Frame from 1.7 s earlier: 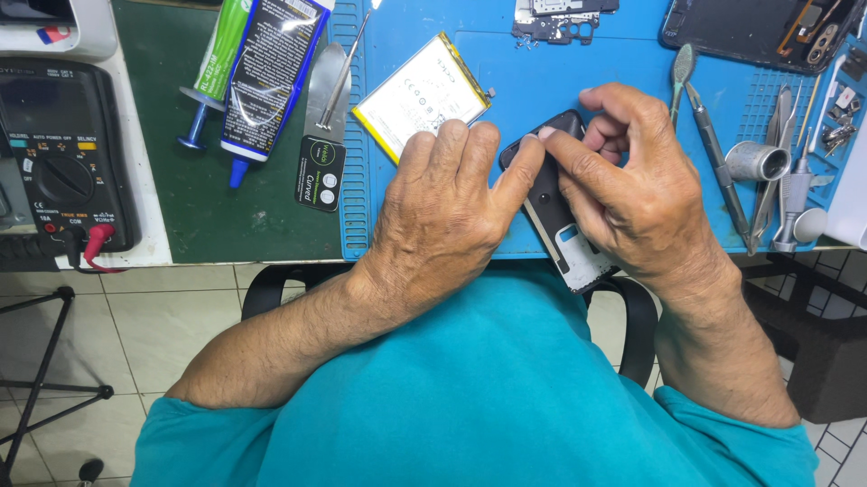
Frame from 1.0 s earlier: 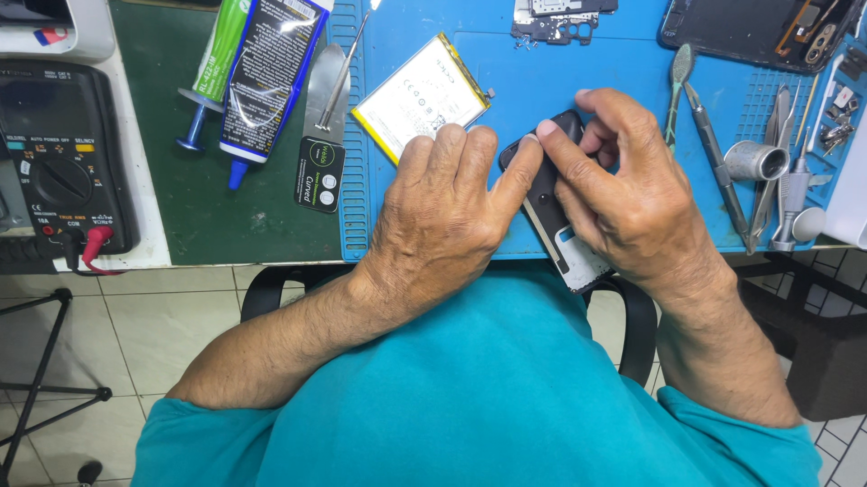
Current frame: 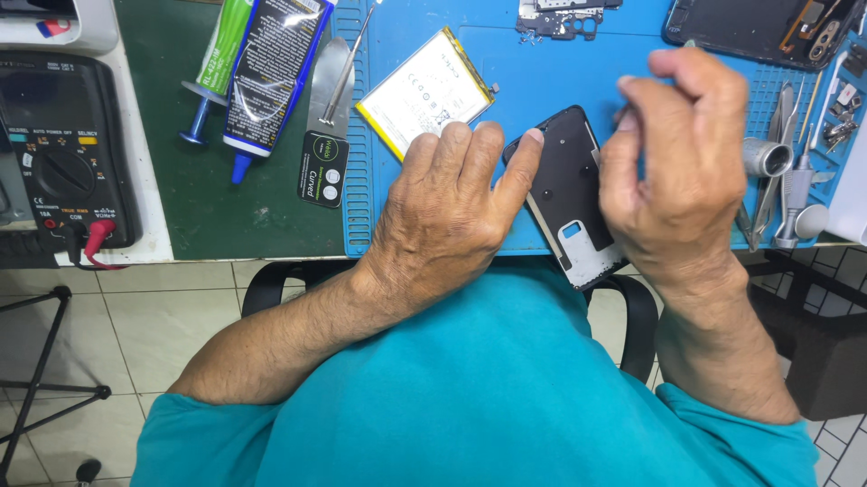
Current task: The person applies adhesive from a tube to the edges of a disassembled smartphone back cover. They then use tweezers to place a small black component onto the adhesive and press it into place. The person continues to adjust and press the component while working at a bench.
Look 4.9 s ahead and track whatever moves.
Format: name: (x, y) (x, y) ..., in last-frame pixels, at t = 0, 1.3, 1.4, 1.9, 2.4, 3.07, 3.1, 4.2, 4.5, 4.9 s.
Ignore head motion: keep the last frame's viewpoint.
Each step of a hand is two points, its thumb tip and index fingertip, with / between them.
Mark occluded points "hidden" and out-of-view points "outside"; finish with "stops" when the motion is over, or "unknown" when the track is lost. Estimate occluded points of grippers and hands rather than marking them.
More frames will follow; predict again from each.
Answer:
black smartphone frame cover: (570, 198) (573, 196) (574, 196) (577, 193) (577, 193) (577, 193) (577, 193) (577, 211) (574, 213) (576, 229)
left hand: (506, 159)/(532, 133) (509, 158)/(511, 127) (506, 157)/(510, 126) (506, 156)/(508, 126) (516, 163)/(525, 123) (507, 153)/(491, 167) (515, 150)/(487, 172) (521, 175)/(525, 153) (504, 159)/(518, 144) (503, 156)/(525, 157)
right hand: (635, 110)/(633, 87) (577, 100)/(604, 44) (558, 103)/(598, 39) (588, 90)/(626, 13) (524, 188)/(631, 54) (510, 201)/(638, 90) (505, 206)/(641, 92) (520, 208)/(588, 170) (598, 186)/(654, 173) (662, 121)/(659, 131)

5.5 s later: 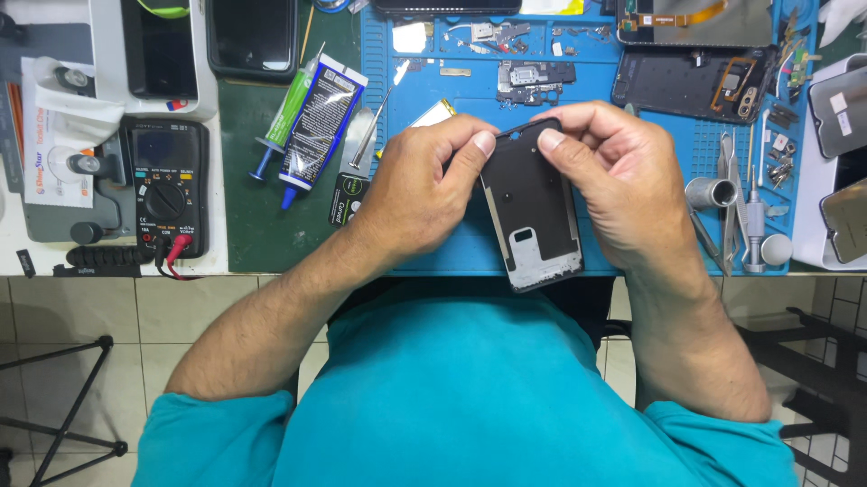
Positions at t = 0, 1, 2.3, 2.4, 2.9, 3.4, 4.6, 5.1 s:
black smartphone frame cover: (530, 206) (512, 73) (523, 87) (524, 88) (517, 103) (516, 104) (522, 106) (514, 101)
left hand: (488, 136)/(500, 152) (480, 8)/(483, 25) (490, 21)/(490, 44) (490, 21)/(489, 49) (499, 21)/(493, 39) (492, 22)/(488, 44) (499, 28)/(493, 48) (493, 24)/(490, 41)
right hand: (544, 135)/(539, 123) (524, 1)/(535, 0) (527, 8)/(535, 10) (527, 9)/(534, 11) (520, 20)/(525, 19) stops

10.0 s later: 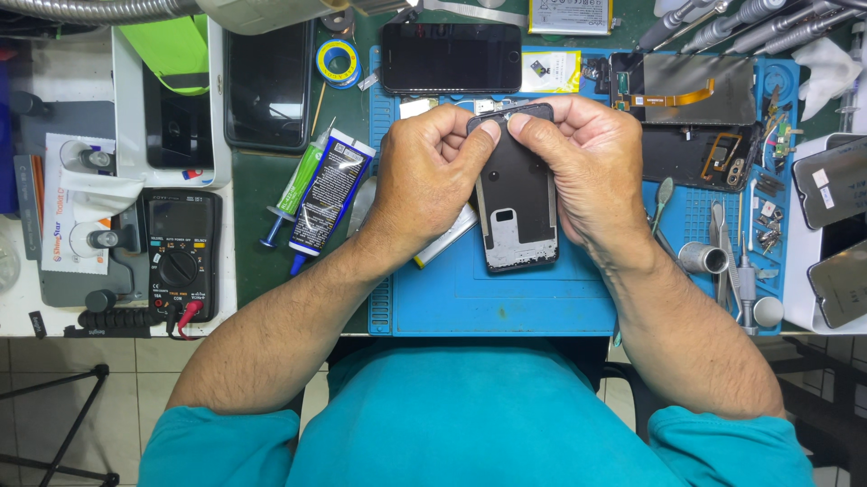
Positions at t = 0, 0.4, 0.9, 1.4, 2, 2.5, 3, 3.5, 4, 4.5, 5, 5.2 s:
black smartphone frame cover: (516, 188) (516, 189) (517, 190) (518, 191) (548, 216) (537, 279) (539, 284) stops
left hand: (490, 123)/(491, 138) (489, 124)/(490, 140) (488, 125)/(491, 140) (487, 127)/(488, 142) (429, 78)/(420, 127) (422, 239)/(419, 222) (484, 245)/(479, 237) (383, 219)/(373, 207) (396, 233)/(381, 223) (327, 210)/(320, 204) (390, 257)/(350, 239) (383, 257)/(348, 240)
right hand: (513, 116)/(519, 114) (513, 116)/(520, 114) (513, 117)/(520, 115) (514, 119)/(521, 115) (544, 147)/(550, 142) (538, 223)/(537, 217) (546, 233)/(540, 210) (548, 230)/(544, 209) stops

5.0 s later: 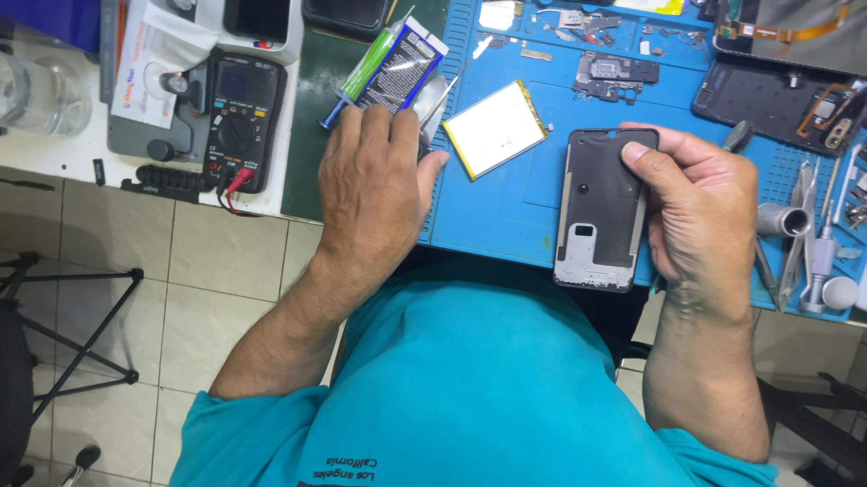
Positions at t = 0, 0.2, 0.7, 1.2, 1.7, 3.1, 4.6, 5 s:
black smartphone frame cover: (604, 210) (603, 210) (599, 207) (596, 215) (592, 210) stops
silver fine-tip tweezers: (798, 235) (798, 235) (798, 235) (798, 235) (798, 235) (858, 234) (536, 210) (542, 211)
left hand: (446, 160)/(412, 127) (439, 158)/(409, 130) (479, 140)/(454, 123) (580, 201)/(573, 180) (579, 183)/(574, 166) (595, 218)/(599, 185) (560, 181)/(578, 154) (560, 185)/(583, 158)
right hand: (629, 148)/(629, 123) (629, 147)/(629, 124) (627, 154)/(642, 111) (632, 163)/(640, 131) (671, 242)/(737, 194) outside (589, 179)/(617, 149) (590, 177)/(619, 152)

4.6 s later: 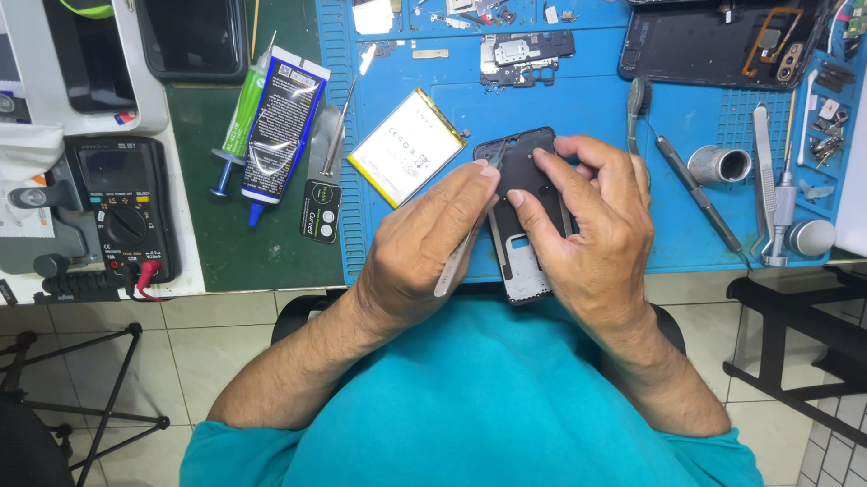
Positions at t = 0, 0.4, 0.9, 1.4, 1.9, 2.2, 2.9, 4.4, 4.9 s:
silver fine-tip tweezers: (465, 237) (473, 238) (475, 237) (479, 238) (476, 238) (471, 235) (468, 235) (419, 154) (422, 166)
left hand: (480, 205)/(487, 178) (480, 211)/(495, 180) (483, 214)/(498, 179) (487, 215)/(502, 180) (483, 212)/(501, 178) (473, 207)/(497, 179) (475, 203)/(497, 178) (436, 151)/(458, 140) (443, 163)/(460, 143)
right hand: (516, 187)/(537, 150) (517, 185)/(541, 152) (520, 189)/(540, 153) (520, 188)/(541, 151) (519, 186)/(542, 153) (520, 188)/(540, 154) (519, 186)/(542, 153) (537, 156)/(532, 137) (539, 144)/(532, 139)

